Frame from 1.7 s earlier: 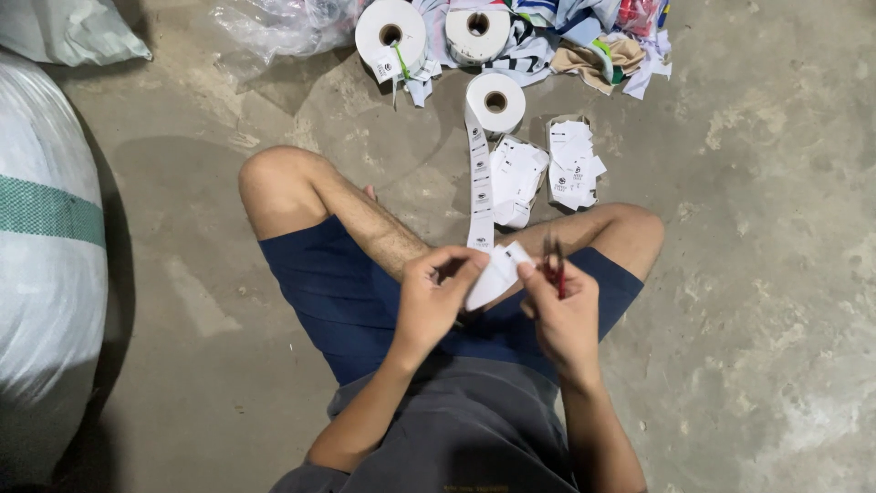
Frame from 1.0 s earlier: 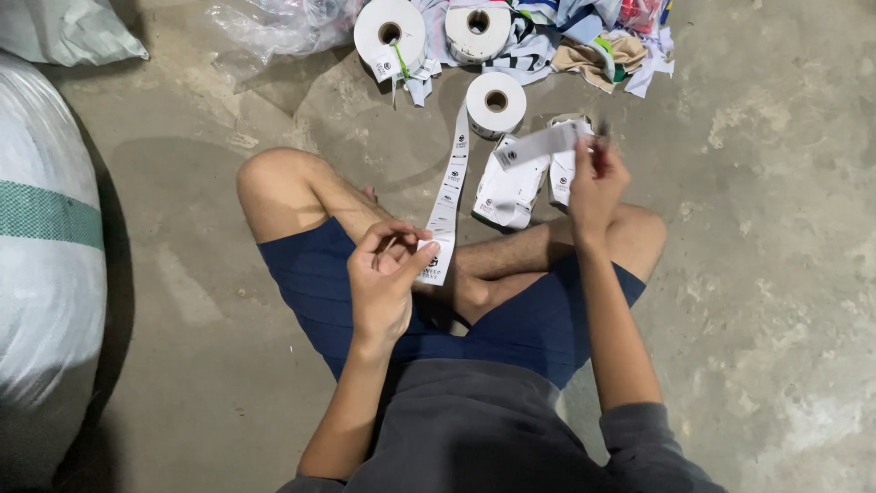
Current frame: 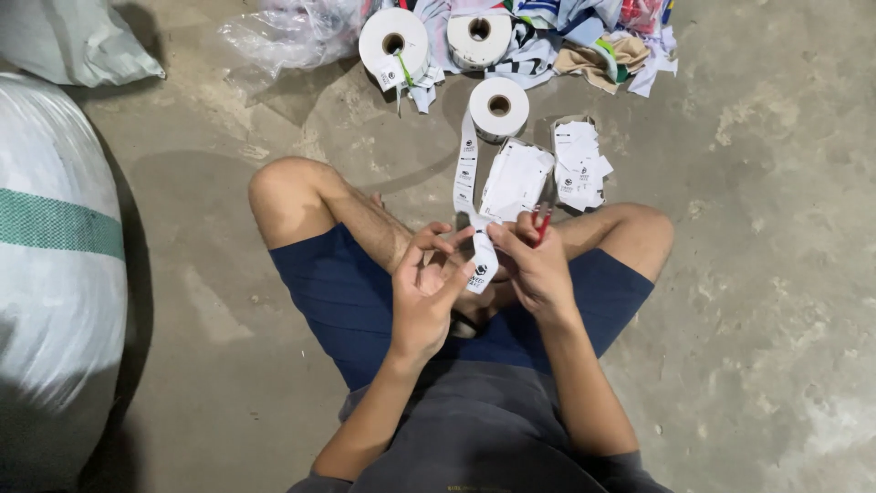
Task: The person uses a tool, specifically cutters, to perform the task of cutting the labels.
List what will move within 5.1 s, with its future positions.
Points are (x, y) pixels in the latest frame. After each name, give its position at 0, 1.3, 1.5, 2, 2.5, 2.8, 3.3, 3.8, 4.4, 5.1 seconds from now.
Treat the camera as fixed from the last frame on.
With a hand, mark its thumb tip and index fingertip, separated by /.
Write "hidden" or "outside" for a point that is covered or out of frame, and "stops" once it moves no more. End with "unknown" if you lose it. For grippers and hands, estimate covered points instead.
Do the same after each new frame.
red-handled thread snips: (542, 223) (597, 296) (589, 293) (599, 294) (592, 279) (541, 283) (531, 286) stops
left hand: (475, 265)/(448, 255) (496, 288)/(490, 261) (504, 287)/(503, 266) (505, 283)/(502, 275) (497, 275)/(496, 263) (476, 263)/(474, 253) (481, 266)/(477, 256) (483, 267)/(479, 258) (497, 274)/(493, 265) (499, 274)/(492, 267)
right hand: (492, 227)/(529, 244) (516, 286)/(570, 323) (506, 291)/(566, 327) (518, 282)/(568, 320) (543, 279)/(569, 312) (547, 289)/(534, 272) (529, 299)/(534, 269) stops

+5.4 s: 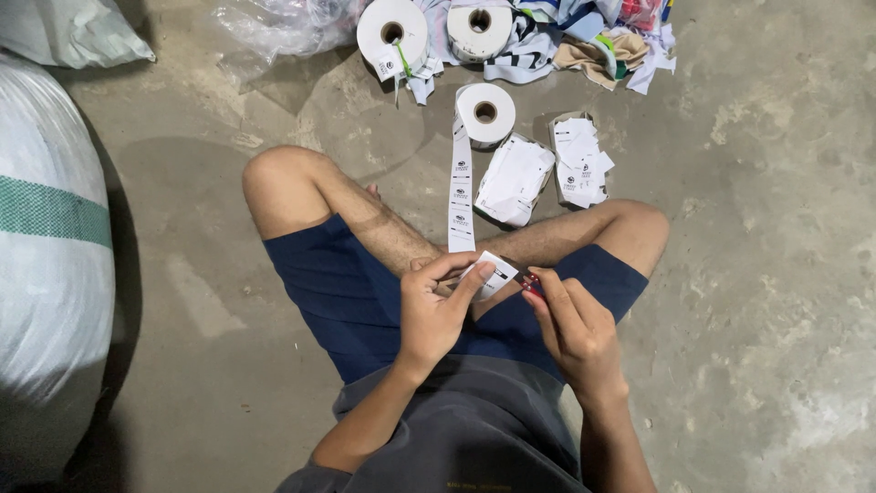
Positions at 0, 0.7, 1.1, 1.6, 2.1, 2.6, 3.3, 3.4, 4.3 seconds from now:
red-handled thread snips: (526, 279) (525, 281) (552, 275) (585, 222) (614, 143) (600, 177) (568, 252) (565, 250) (588, 277)
printed white label strip: (461, 199) (464, 199) (455, 196) (435, 190) (417, 197) (432, 206) (490, 224) (489, 227) (461, 208)
cut white label: hidden hidden (499, 276) (526, 232) (575, 139) (574, 160) hidden hidden hidden
left hand: (496, 267)/(491, 260) (504, 272)/(500, 266) (504, 271)/(497, 265) (455, 235)/(447, 232) (427, 258)/(428, 257) (463, 277)/(456, 244) (491, 303)/(485, 234) (504, 309)/(499, 230) (495, 273)/(490, 259)
right hand: (526, 293)/(531, 265) (522, 291)/(526, 265) (549, 278)/(544, 264) (558, 222)/(557, 232) (605, 134)/(601, 139) (585, 162)/(583, 174) (506, 268)/(559, 286) (502, 264)/(551, 287) (502, 267)/(559, 304)

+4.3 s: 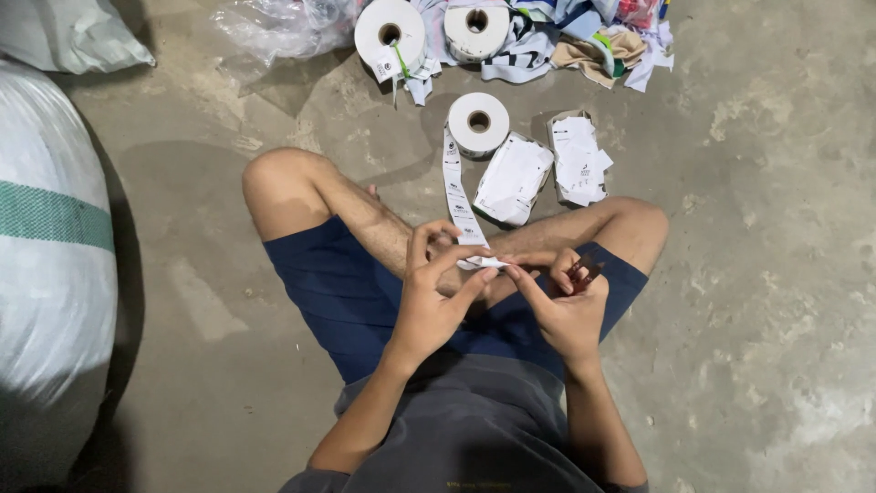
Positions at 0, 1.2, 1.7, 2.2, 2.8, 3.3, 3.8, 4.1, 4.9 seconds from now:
red-handled thread snips: (586, 273) (551, 261) (521, 261) (515, 260) (513, 262) (518, 265) (543, 259) (544, 257) (599, 226)
printed white label strip: (458, 205) (449, 200) (448, 199) (450, 201) (451, 201) (455, 202) (451, 199) (447, 195) (442, 182)
cut white label: hidden hidden hidden hidden hidden hidden (491, 265) (497, 261) (547, 226)
left hand: (493, 270)/(487, 256) (469, 247)/(470, 243) (466, 247)/(466, 240) (482, 262)/(479, 257) (482, 263)/(480, 258) (493, 261)/(493, 259) (489, 264)/(486, 264) (494, 259)/(488, 258) (481, 282)/(477, 274)
right hand: (500, 264)/(557, 300) (562, 258)/(542, 262) (524, 273)/(529, 244) (516, 275)/(525, 249) (516, 276)/(523, 253) (514, 274)/(522, 254) (539, 260)/(536, 244) (518, 255)/(517, 261) (570, 229)/(572, 240)

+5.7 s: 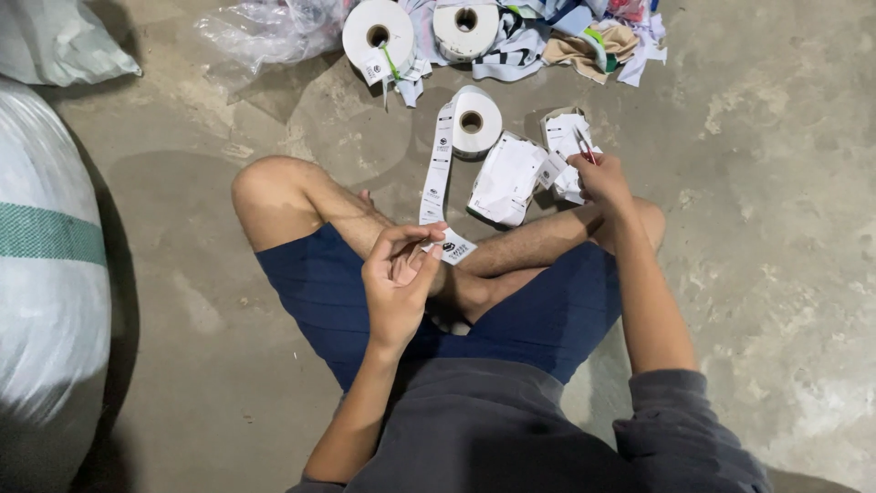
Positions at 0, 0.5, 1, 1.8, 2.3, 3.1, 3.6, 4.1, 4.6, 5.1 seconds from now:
red-handled thread snips: (586, 148) (596, 131) (556, 214) (552, 157) (550, 126) (578, 254) (592, 282) (594, 275) (595, 281) (591, 282)
white label roll: (471, 123) (471, 123) (471, 123) (466, 133) (509, 80) stops
printed white label strip: (437, 181) (440, 194) (493, 208) (418, 193) (476, 194) (472, 202) (468, 201) (474, 182) stops
cut white label: (553, 168) (567, 157) hidden hidden hidden hidden hidden hidden hidden hidden
left hand: (439, 246)/(427, 234) (460, 270)/(453, 261) (510, 305)/(498, 274) (420, 243)/(419, 231) (495, 311)/(498, 295) (499, 278)/(489, 228) (504, 277)/(502, 235) (502, 264)/(499, 257) stops
right hand: (571, 159)/(574, 169) (589, 129)/(594, 143) (503, 226)/(545, 238) (463, 126)/(474, 146) (531, 122)/(516, 143) (509, 244)/(567, 279) (512, 262)/(565, 301) (518, 265)/(567, 299) (520, 271)/(565, 303) (514, 272)/(560, 303)

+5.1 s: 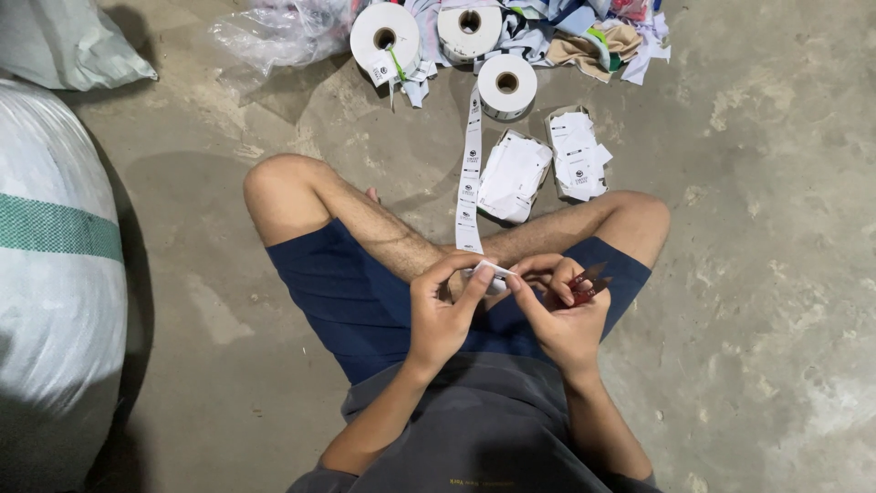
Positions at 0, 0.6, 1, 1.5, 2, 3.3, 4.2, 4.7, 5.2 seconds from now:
red-handled thread snips: (586, 285) (590, 289) (541, 273) (524, 277) (528, 278) (527, 279) (524, 280) (552, 269) (573, 243)
left hand: (496, 268)/(497, 260) (502, 269)/(502, 260) (470, 251)/(473, 252) (478, 255)/(479, 254) (493, 263)/(493, 261) (496, 268)/(492, 265) (506, 272)/(502, 274) (500, 271)/(495, 271) (470, 250)/(470, 247)
right hand: (509, 275)/(555, 306) (514, 276)/(560, 309) (541, 274)/(537, 270) (522, 291)/(526, 255) (523, 289)/(530, 258) (528, 289)/(533, 266) (523, 287)/(530, 264) (544, 275)/(550, 254) (540, 242)/(541, 252)

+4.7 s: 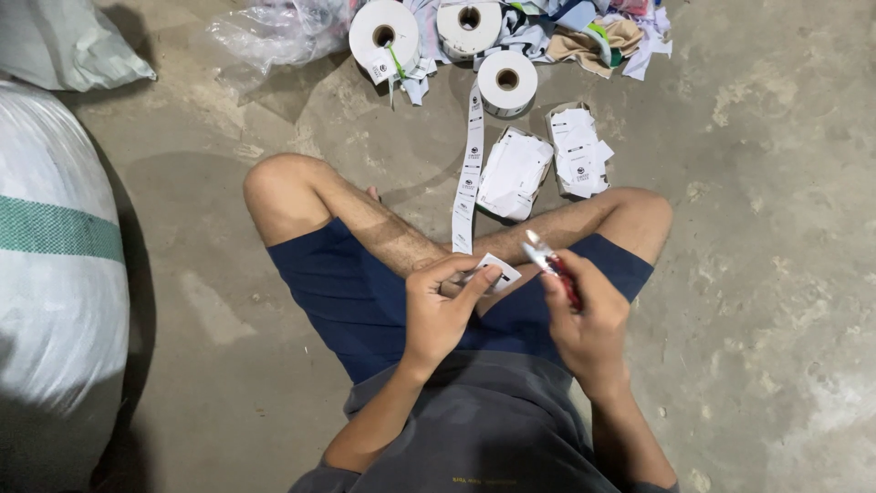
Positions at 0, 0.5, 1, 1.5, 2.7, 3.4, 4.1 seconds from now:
red-handled thread snips: (553, 267) (574, 240) (534, 163) (549, 212) (584, 223) (582, 279) (587, 276)
printed white label strip: (467, 178) (472, 178) (451, 176) (476, 190) (494, 207) (484, 203) (488, 182)
cut white label: (498, 274) (507, 262) (512, 182) (523, 176) stops
left hand: (501, 268)/(495, 269) (470, 247)/(470, 244) (408, 242)/(414, 232) (491, 284)/(508, 272) (457, 262)/(473, 226) (507, 290)/(495, 246) (502, 272)/(500, 268)
right hand: (545, 273)/(550, 251) (540, 239)/(542, 250) (521, 173)/(523, 173) (524, 219)/(528, 236) (512, 248)/(567, 254) (509, 288)/(560, 299) (510, 269)/(559, 300)

